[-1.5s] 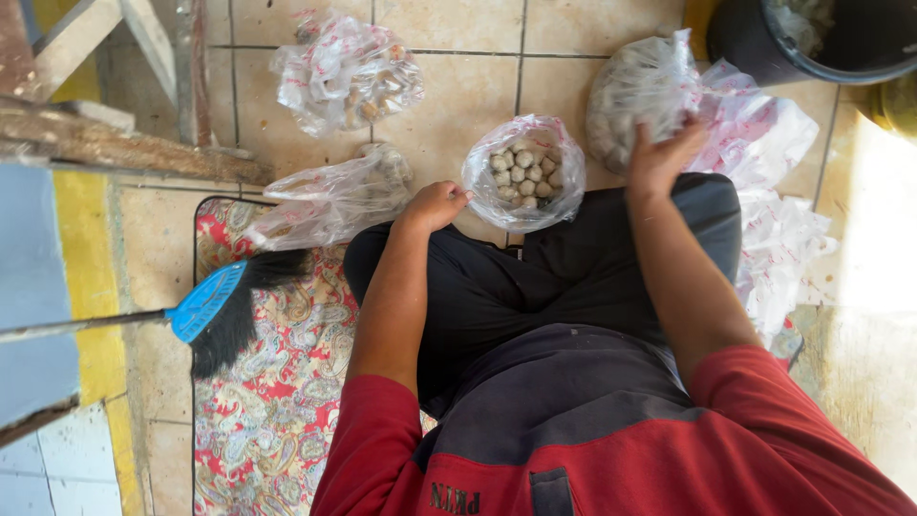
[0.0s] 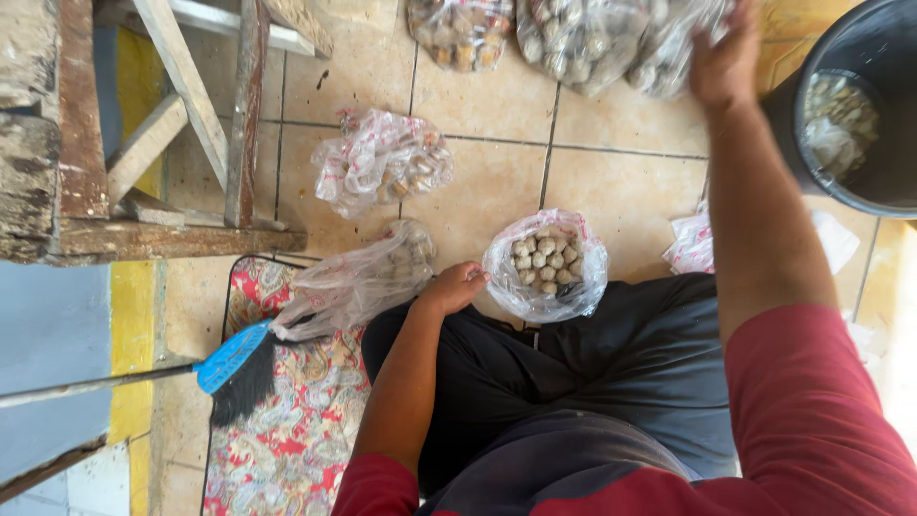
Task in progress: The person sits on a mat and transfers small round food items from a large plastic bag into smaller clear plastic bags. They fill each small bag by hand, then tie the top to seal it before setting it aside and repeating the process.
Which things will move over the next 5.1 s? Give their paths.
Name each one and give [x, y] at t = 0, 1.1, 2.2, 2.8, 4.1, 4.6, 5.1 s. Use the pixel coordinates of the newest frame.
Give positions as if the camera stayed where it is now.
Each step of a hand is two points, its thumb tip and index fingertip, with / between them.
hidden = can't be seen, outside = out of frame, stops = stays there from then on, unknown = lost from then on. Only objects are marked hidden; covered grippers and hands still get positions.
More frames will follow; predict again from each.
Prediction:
clear bag of grey food pieces: [673, 46] [667, 114] stops
pink-printed bag of small meatballs: [546, 265] [546, 255] [610, 257] [615, 274] stops
partly filled clear bag of meatballs: [365, 278] [365, 278] [457, 211] [498, 233] [522, 237] [518, 239] [492, 243]
left hand: [490, 276]/[483, 273] [447, 278]/[417, 260] [445, 185]/[448, 184] [456, 275]/[450, 264] [483, 251]/[470, 238] [504, 268]/[483, 242] [447, 236]/[435, 200]
right hand: [690, 12]/outside [594, 248]/[644, 203] [631, 249]/[653, 229] [463, 270]/[459, 260] [540, 261]/[541, 208] [533, 257]/[525, 216] [544, 245]/[534, 209]

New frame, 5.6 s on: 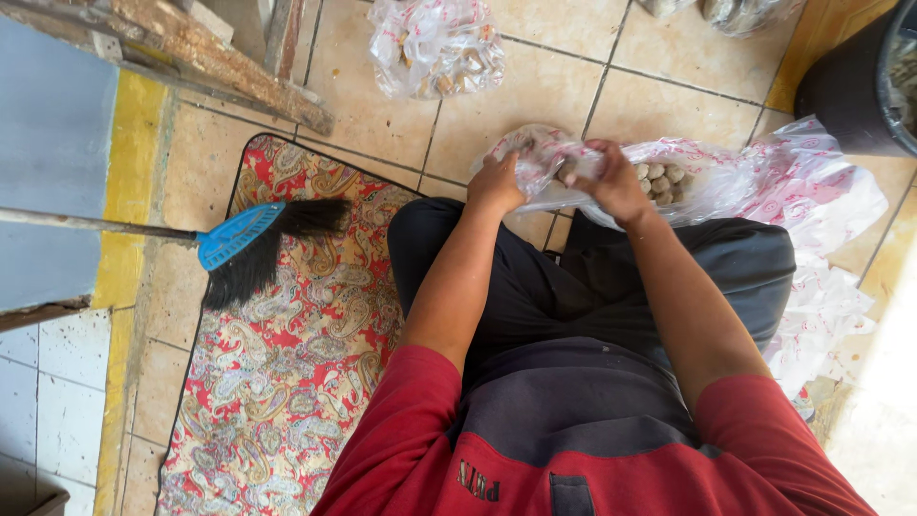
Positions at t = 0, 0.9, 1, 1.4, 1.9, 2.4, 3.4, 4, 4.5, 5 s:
clear bag of grey food pieces: [748, 14] [748, 14] [748, 14] [748, 14] [748, 14] [748, 14] hidden hidden [763, 35] [763, 35]
partly filled clear bag of meatballs: [542, 165] [538, 164] [535, 163] [499, 151] [416, 152] [395, 165] stops
large full bag of meatballs: [665, 7] [665, 7] [665, 7] [665, 7] [665, 7] [665, 7] [665, 7] [665, 7] outside [572, 163]
left hand: [528, 201]/[516, 150] [490, 119]/[500, 141] [480, 116]/[496, 131] [440, 108]/[458, 123] [339, 127]/[360, 134] [446, 210]/[427, 186] [448, 213]/[440, 204] [452, 213]/[445, 205] [452, 206]/[443, 199] [448, 203]/[437, 198]
right hand: [575, 172]/[588, 139] [611, 179]/[627, 151] [649, 190]/[661, 166] [763, 181]/[779, 175] [749, 167]/[778, 159] [747, 155]/[762, 137] unknown

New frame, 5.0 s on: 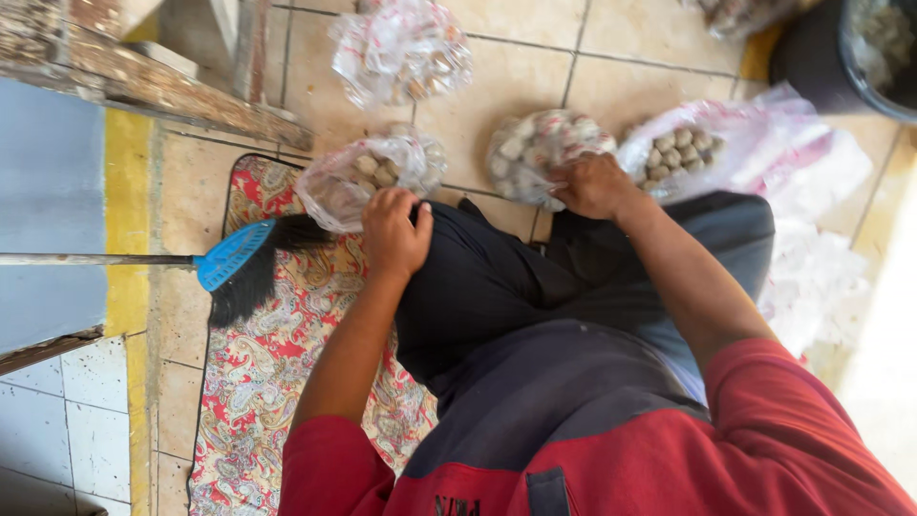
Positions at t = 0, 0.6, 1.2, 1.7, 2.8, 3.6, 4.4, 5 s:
pink-printed bag of small meatballs: [679, 151] [688, 151] [718, 124] [699, 112] stops
large full bag of meatballs: [545, 155] [547, 182] [547, 182] [548, 174] [553, 180] [567, 190] [555, 184] [554, 182]
left hand: [427, 206]/[416, 202] [420, 200]/[408, 195] [501, 205]/[481, 175] [545, 201]/[550, 193] [525, 162]/[517, 148] [520, 157]/[536, 163] [500, 175]/[519, 178] [510, 180]/[530, 179]
right hand: [556, 190]/[555, 178] [625, 201]/[617, 136] [759, 117]/[785, 102] [559, 213]/[570, 204] [586, 187]/[593, 173] [691, 147]/[681, 161] [642, 163]/[660, 132] [609, 152]/[621, 135]

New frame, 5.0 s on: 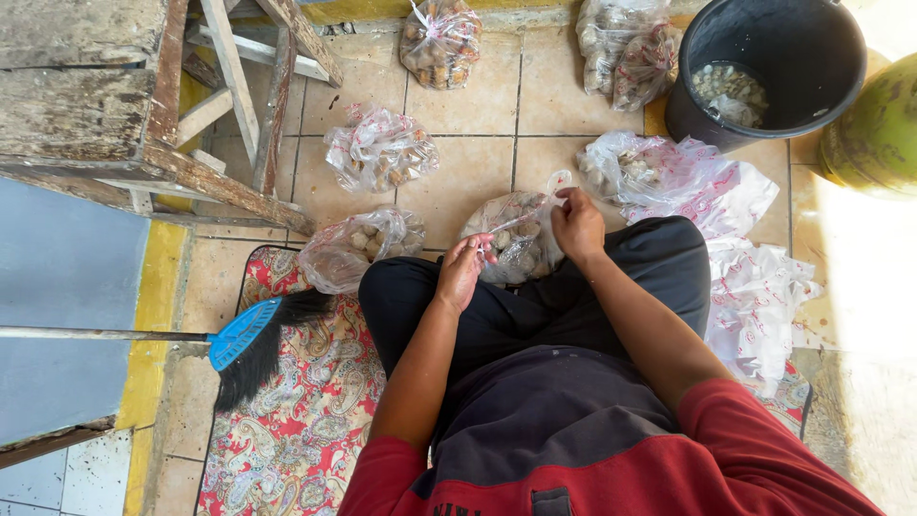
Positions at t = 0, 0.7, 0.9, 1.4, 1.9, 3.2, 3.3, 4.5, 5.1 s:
large full bag of meatballs: [513, 236] [511, 240] [519, 233] [544, 225] [529, 217] stops
thin clear bag with red print: hidden hidden hidden [755, 295] [751, 304] [529, 256] [538, 271] [447, 266] [496, 287]
left hand: [474, 237]/[492, 236] [478, 241]/[489, 236] [466, 210]/[479, 206] [464, 226]/[476, 221] [428, 250]/[438, 249] [535, 293]/[552, 281] [543, 298]/[560, 282] [478, 333]/[471, 327] [420, 299]/[396, 288]
right hand: [553, 207]/[560, 193] [555, 221]/[557, 218] [608, 204]/[592, 190] [648, 220]/[648, 210] [753, 341]/[790, 337] [565, 287]/[575, 257] [557, 289]/[560, 261] [476, 337]/[462, 322] [550, 238]/[547, 234]

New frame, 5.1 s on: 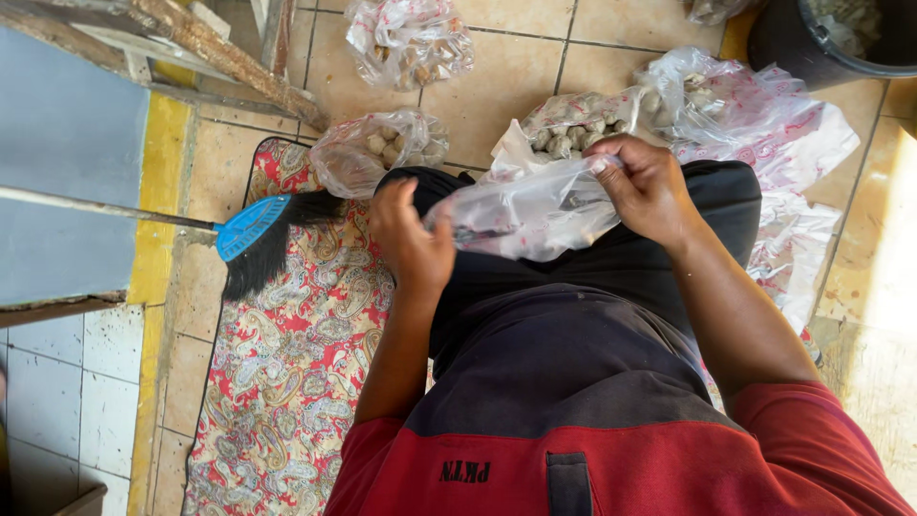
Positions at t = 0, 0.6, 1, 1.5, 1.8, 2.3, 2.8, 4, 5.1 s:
large full bag of meatballs: [573, 132] [573, 132] [573, 132] [590, 146] [578, 145] [577, 149] [577, 146] [567, 138] [567, 138]
thin clear bag with red print: [530, 208] [495, 194] [489, 198] [455, 132] [472, 132] [472, 132] [472, 132] [498, 120] [595, 99]
left hand: [445, 211]/[422, 195] [513, 253]/[513, 246] [491, 187]/[474, 135] [544, 135]/[511, 87] [534, 152]/[532, 142] [549, 142]/[543, 141] [540, 128]/[537, 133] [479, 104]/[545, 90] [545, 158]/[544, 102]
right hand: [600, 160]/[597, 156] [536, 227]/[523, 187] [491, 177]/[484, 138] [571, 201]/[580, 186] [592, 176]/[590, 162] [616, 171]/[629, 125] [613, 159]/[612, 150] [517, 113]/[506, 102] [558, 219]/[555, 209]

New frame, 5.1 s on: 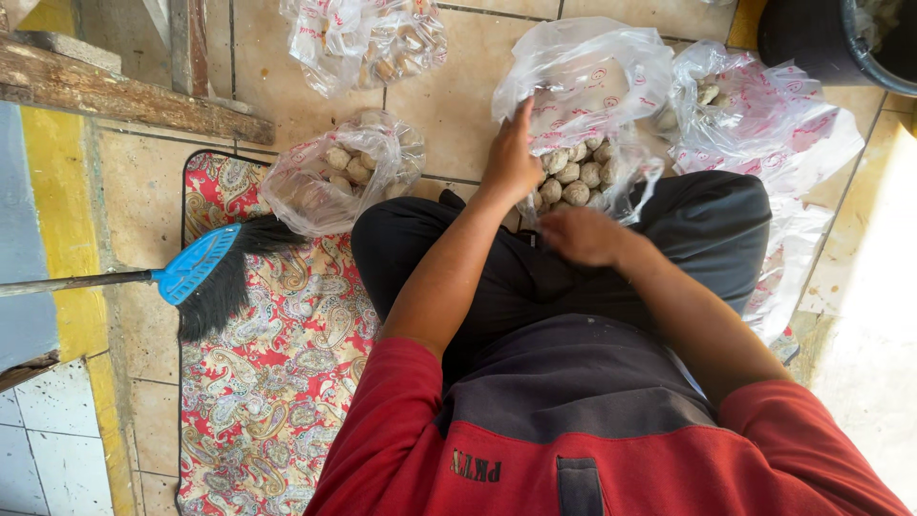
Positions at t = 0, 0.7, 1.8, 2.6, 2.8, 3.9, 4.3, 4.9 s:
left hand: [531, 156]/[529, 93] [542, 138]/[547, 78] [529, 132]/[512, 73] [531, 127]/[514, 68] [530, 125]/[504, 69] [534, 122]/[514, 82] [538, 135]/[505, 72] [527, 141]/[503, 75]
right hand: [549, 227]/[544, 213] [554, 180]/[552, 148] [577, 208]/[578, 185] [592, 174]/[598, 157] [585, 168]/[588, 140] [588, 77]/[586, 82] [563, 173]/[563, 144] [554, 170]/[554, 142]

